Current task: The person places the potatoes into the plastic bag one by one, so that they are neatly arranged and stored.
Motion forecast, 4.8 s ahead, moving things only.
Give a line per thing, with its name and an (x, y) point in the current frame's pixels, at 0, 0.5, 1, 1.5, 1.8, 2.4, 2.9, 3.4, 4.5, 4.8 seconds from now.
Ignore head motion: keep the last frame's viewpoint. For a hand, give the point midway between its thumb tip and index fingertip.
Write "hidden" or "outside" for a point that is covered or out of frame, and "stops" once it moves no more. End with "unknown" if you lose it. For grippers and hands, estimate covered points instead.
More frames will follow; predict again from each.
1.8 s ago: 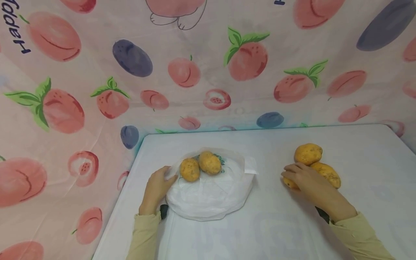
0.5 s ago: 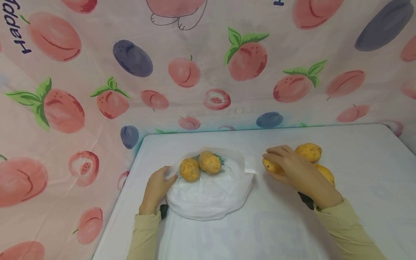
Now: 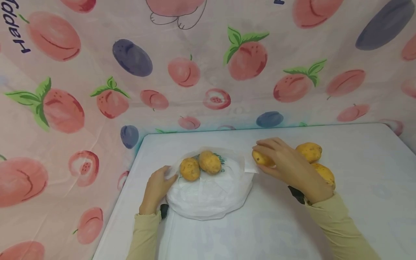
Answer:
yellow potato: (265, 157) (252, 151) (242, 153) (232, 158) (230, 160) (228, 166) (229, 166) (229, 164) (230, 160) (230, 160)
right hand: (257, 158) (245, 153) (234, 154) (224, 158) (222, 160) (221, 166) (222, 167) (223, 164) (223, 157) (223, 157)

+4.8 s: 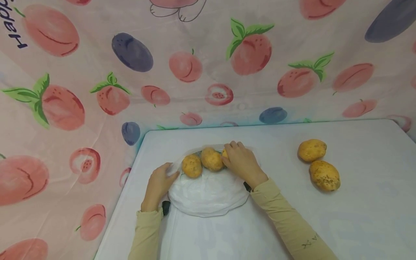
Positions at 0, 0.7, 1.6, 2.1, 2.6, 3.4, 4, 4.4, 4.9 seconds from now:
right hand: (226, 154) (225, 153) (236, 157) (248, 157) (259, 159) (278, 160) (292, 164) (299, 166) (307, 171)

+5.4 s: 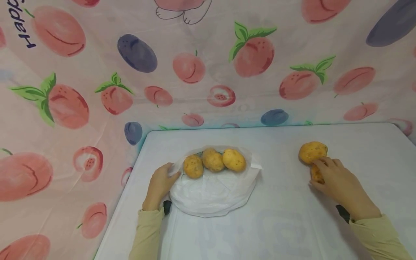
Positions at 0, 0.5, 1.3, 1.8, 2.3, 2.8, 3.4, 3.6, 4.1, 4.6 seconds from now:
yellow potato with dark blemishes: (325, 176) (324, 175) (314, 167) (305, 163) (292, 157) (281, 154) (268, 153) (262, 154) (249, 159) (236, 164)
right hand: (313, 173) (313, 172) (305, 166) (296, 161) (283, 157) (274, 154) (260, 154) (254, 156) (242, 159) (230, 163)

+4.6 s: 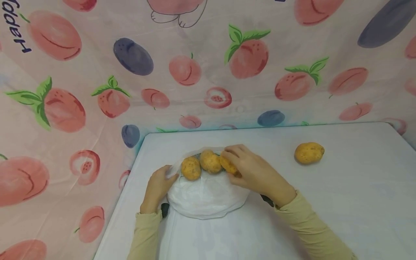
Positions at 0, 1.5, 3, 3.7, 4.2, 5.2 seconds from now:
yellow potato with dark blemishes: (232, 165) (203, 185) (196, 191) stops
right hand: (227, 164) (197, 185) (190, 193) (202, 187) (216, 181) (255, 169)

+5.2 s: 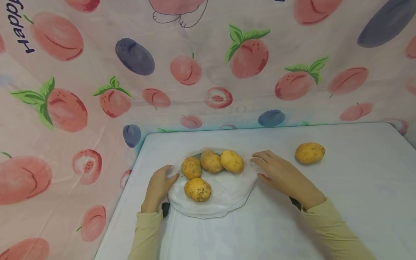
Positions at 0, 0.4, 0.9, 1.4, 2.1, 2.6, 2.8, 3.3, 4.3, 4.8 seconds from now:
yellow potato: (310, 153) (310, 153) (310, 153) (310, 153) (309, 154) (309, 154) (309, 154) (305, 149) (282, 149) (273, 148)
right hand: (256, 168) (266, 165) (281, 160) (292, 156) (301, 156) (301, 156) (301, 155) (298, 151) (277, 151) (268, 149)

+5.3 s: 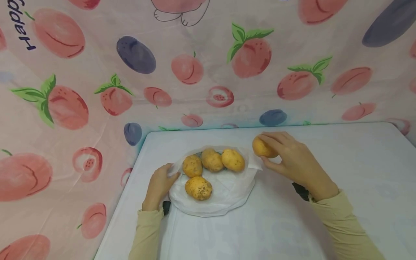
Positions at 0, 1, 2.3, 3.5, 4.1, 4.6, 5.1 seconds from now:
yellow potato: (266, 147) (241, 152) (223, 171) (221, 179) stops
right hand: (262, 148) (236, 154) (218, 171) (215, 178) (214, 177) (215, 177) (222, 171)

